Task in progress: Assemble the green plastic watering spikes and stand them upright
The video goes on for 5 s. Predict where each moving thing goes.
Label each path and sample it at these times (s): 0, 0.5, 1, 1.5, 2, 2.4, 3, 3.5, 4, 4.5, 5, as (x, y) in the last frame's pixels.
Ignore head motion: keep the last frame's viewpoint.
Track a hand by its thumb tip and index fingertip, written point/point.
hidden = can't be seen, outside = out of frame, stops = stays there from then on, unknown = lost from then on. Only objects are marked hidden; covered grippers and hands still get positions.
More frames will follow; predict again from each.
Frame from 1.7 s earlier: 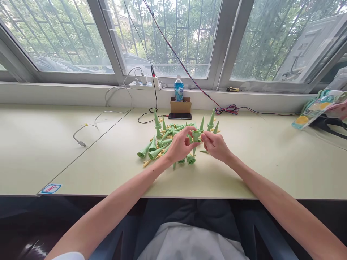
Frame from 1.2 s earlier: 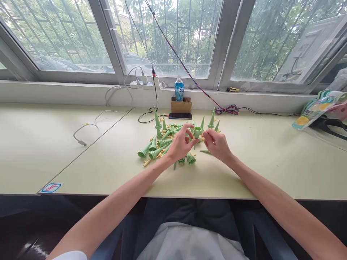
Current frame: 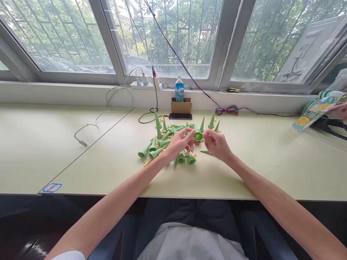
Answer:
left hand: (197, 130)/(196, 135) (202, 140)/(200, 135) (202, 145)/(201, 137) (202, 141)/(194, 123) (204, 143)/(195, 144) (201, 143)/(198, 143) (202, 139)/(198, 134) (198, 131)/(197, 136) (198, 131)/(196, 139) (198, 133)/(197, 139) (199, 136)/(195, 138)

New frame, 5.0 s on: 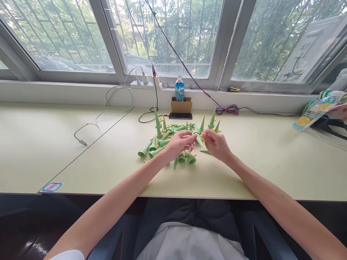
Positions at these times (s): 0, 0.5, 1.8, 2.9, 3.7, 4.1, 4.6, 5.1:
left hand: (199, 135)/(195, 138) (200, 137)/(195, 133) (202, 142)/(198, 137) (200, 143)/(200, 141) (198, 142)/(200, 141) (199, 139)/(195, 132) (204, 141)/(198, 145) (200, 138)/(204, 144)

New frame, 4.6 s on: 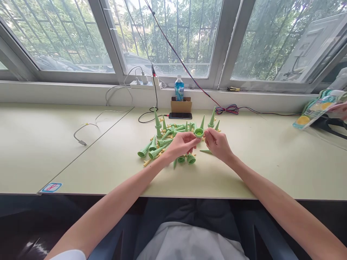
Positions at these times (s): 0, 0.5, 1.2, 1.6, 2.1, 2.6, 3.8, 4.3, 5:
left hand: (203, 141)/(198, 145) (200, 138)/(204, 144) (198, 131)/(202, 147) (200, 134)/(201, 148) (204, 144)/(196, 151) (202, 146)/(197, 147) (202, 139)/(198, 143) (199, 131)/(199, 145) (201, 134)/(201, 144)

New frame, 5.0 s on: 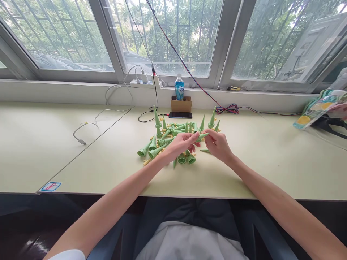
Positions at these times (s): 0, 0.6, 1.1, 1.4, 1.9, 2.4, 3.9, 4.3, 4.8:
left hand: (201, 133)/(201, 143) (203, 138)/(198, 144) (204, 141)/(194, 142) (204, 144)/(194, 141) (205, 144)/(194, 142) (205, 144)/(194, 143) (204, 144)/(195, 142) (204, 145)/(195, 141) (203, 146)/(197, 140)

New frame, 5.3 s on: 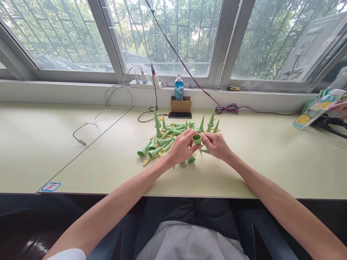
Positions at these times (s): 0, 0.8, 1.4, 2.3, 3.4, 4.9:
left hand: (201, 145)/(199, 139) (197, 128)/(199, 147) (196, 128)/(200, 145) (201, 136)/(199, 146) (202, 143)/(200, 144) (203, 142)/(197, 149)

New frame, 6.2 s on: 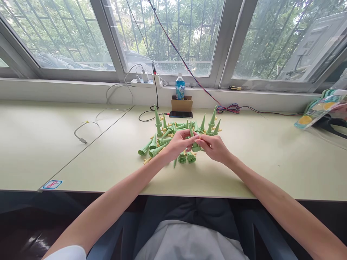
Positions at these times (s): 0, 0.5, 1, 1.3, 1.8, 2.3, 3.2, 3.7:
left hand: (202, 136)/(198, 140) (202, 137)/(197, 141) (202, 136)/(198, 141) (203, 136)/(198, 141) (201, 133)/(193, 141) (199, 137)/(193, 144) (196, 141)/(195, 144) (197, 139)/(190, 145)
right hand: (197, 140)/(202, 148) (197, 141)/(199, 148) (197, 141)/(201, 148) (198, 141)/(201, 148) (196, 140)/(203, 148) (195, 142)/(198, 149) (195, 147)/(200, 154) (196, 148)/(199, 153)

